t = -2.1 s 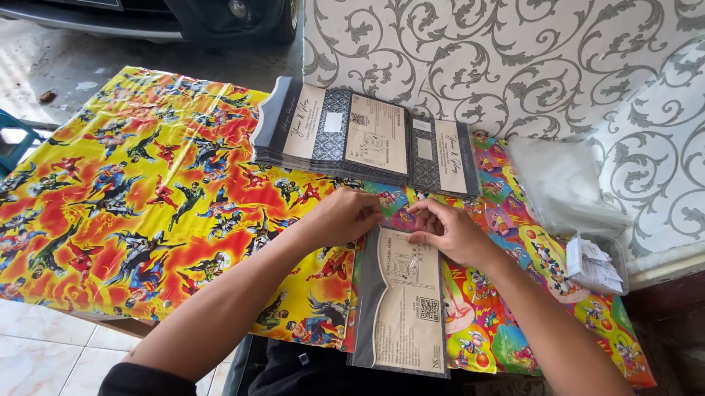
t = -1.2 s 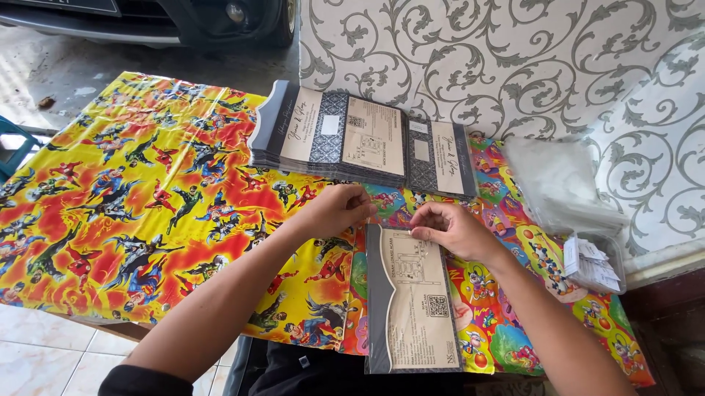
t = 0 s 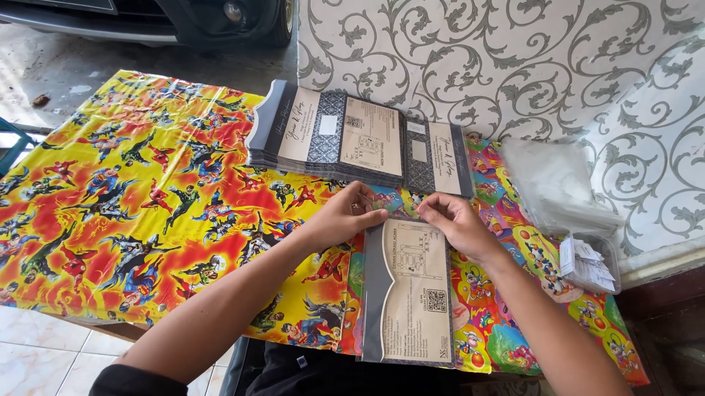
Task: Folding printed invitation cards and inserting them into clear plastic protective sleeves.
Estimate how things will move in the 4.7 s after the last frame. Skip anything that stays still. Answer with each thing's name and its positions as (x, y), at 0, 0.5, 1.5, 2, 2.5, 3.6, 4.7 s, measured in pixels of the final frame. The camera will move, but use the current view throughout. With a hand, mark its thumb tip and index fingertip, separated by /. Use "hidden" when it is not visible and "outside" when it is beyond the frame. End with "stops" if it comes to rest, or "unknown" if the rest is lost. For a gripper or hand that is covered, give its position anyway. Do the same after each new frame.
small white paper label: hidden hidden hidden hidden (604, 245) (426, 209) hidden
left hand: (384, 213)/(374, 201) (401, 230)/(390, 210) (400, 235)/(385, 207) (400, 235)/(386, 207) (399, 235)/(382, 213) (405, 240)/(395, 220) (407, 242)/(399, 221)
right hand: (420, 209)/(416, 214) (427, 202)/(424, 205) (579, 244)/(578, 239) (582, 251)/(588, 243) (603, 247)/(601, 238) (429, 210)/(422, 193) (419, 213)/(419, 210)

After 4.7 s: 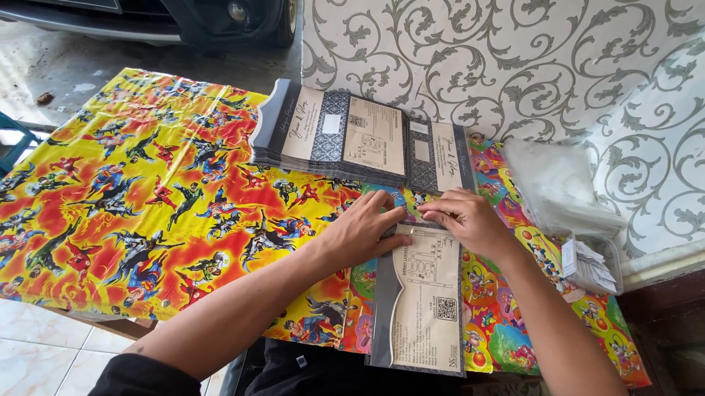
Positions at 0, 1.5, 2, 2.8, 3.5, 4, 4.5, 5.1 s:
invitation card in clear plastic sleeve: (418, 295) (416, 281) (414, 279) stops
left hand: (410, 241)/(402, 220) (385, 212)/(383, 197) (377, 215)/(376, 209) (374, 217)/(377, 211) (381, 226)/(376, 224) (389, 229)/(385, 219) (393, 234)/(389, 222) (392, 244)/(392, 226)
right hand: (423, 213)/(422, 209) (419, 219)/(424, 214) (419, 216)/(422, 215) (418, 224)/(420, 220) (419, 223)/(419, 221) (419, 224)/(419, 227) (434, 224)/(434, 227) (433, 223)/(425, 221)

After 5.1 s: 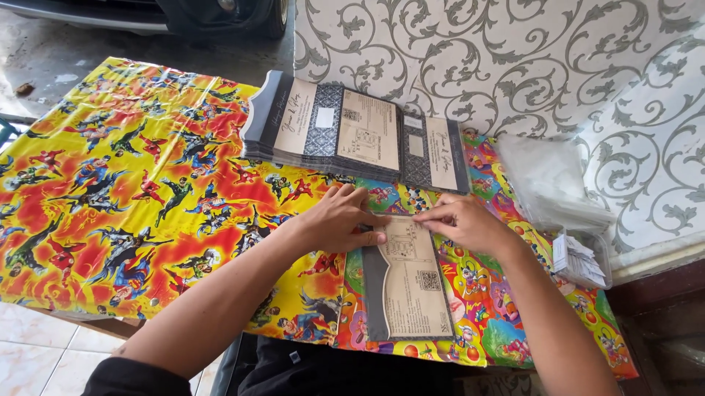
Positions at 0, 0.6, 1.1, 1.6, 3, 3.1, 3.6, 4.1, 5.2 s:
invitation card in clear plastic sleeve: (405, 275) (407, 275) (398, 277) (423, 242) (442, 152) stops
beige and grey invitation card: (324, 122) (324, 122) (324, 122) (324, 122) (328, 121) (328, 122) (328, 122) (331, 122) (399, 248)
left hand: (387, 241)/(387, 223) (373, 216)/(365, 210) (369, 215)/(367, 211) (377, 211)/(375, 216) (326, 164)/(333, 145) (324, 162)/(333, 146) (326, 160)/(335, 145) (326, 155)/(339, 137) (368, 221)/(372, 202)
right hand: (428, 220)/(421, 218) (417, 225)/(419, 214) (426, 219)/(421, 204) (443, 206)/(439, 192) (453, 189)/(464, 171) (454, 189)/(467, 170) (455, 189)/(465, 170) (454, 190)/(469, 168) (440, 191)/(436, 189)

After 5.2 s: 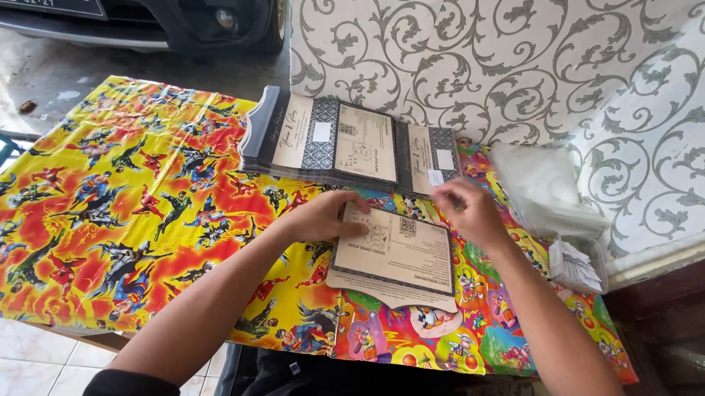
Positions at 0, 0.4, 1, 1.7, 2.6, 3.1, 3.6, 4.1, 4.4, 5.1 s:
beige and grey invitation card: (394, 255) (407, 262) (404, 265) (407, 266) (408, 267) (408, 267) (415, 277) (453, 278) (470, 281) (438, 281)
left hand: (364, 229)/(368, 210) (376, 251)/(378, 226) (382, 260)/(381, 224) (381, 263)/(377, 226) (382, 263)/(379, 227) (382, 262)/(380, 226) (378, 253)/(391, 237) (382, 251)/(381, 235) (387, 260)/(382, 239) (388, 262)/(384, 233)
right hand: (434, 197)/(431, 195) (390, 237)/(392, 224) (386, 238)/(387, 223) (417, 227)/(408, 223) (391, 242)/(383, 225) (449, 233)/(440, 235) (407, 247)/(396, 233) (447, 239)/(444, 240) (441, 247)/(446, 230) (432, 229)/(452, 240)

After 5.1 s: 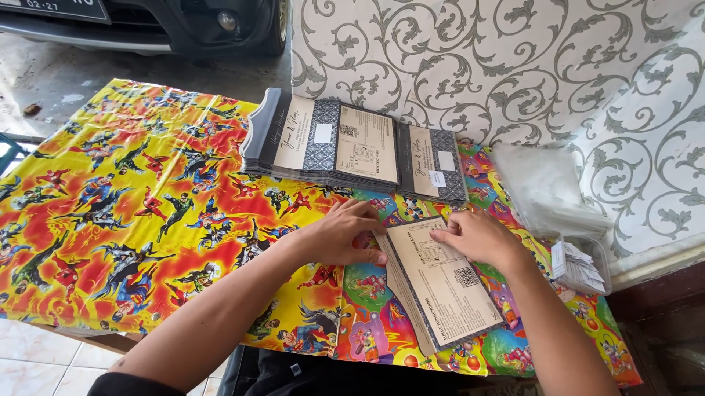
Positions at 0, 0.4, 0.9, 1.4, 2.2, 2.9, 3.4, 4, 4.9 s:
beige and grey invitation card: (438, 283) (425, 283) (408, 288) (403, 288) (393, 260) (400, 273) (404, 275) (417, 281) (412, 270)
left hand: (389, 264)/(385, 235) (387, 266)/(382, 227) (387, 281)/(388, 226) (383, 277)/(389, 227) (380, 246)/(385, 232) (386, 306)/(392, 254) (377, 320)/(393, 254) (366, 293)/(407, 258) (373, 242)/(371, 239)
right hand: (432, 230)/(453, 241) (431, 237)/(425, 218) (438, 246)/(453, 248) (418, 246)/(419, 246) (403, 281)/(416, 265) (399, 295)/(422, 287) (439, 278)/(448, 271) (415, 244)/(420, 211) (402, 254)/(402, 243)

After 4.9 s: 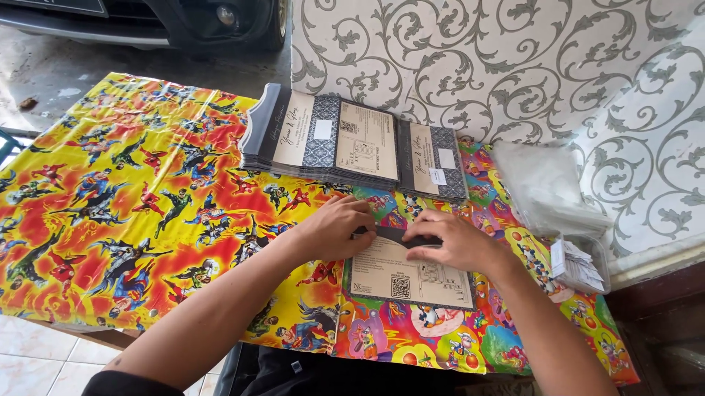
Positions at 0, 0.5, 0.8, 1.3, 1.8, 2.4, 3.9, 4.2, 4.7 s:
left hand: (374, 239)/(371, 236) (375, 237)/(378, 233) (373, 236)/(378, 234) (372, 234)/(378, 230) (370, 234)/(375, 227) (372, 233)/(380, 224) (378, 230)/(376, 228) (375, 229)/(370, 226) (378, 237)/(369, 228)
right hand: (403, 252)/(403, 240) (423, 243)/(419, 238) (468, 244)/(459, 242) (435, 233)/(434, 229) (417, 245)/(424, 233) (407, 234)/(409, 228) (452, 222)/(468, 231) (459, 211)/(473, 224) (521, 196)/(528, 196)

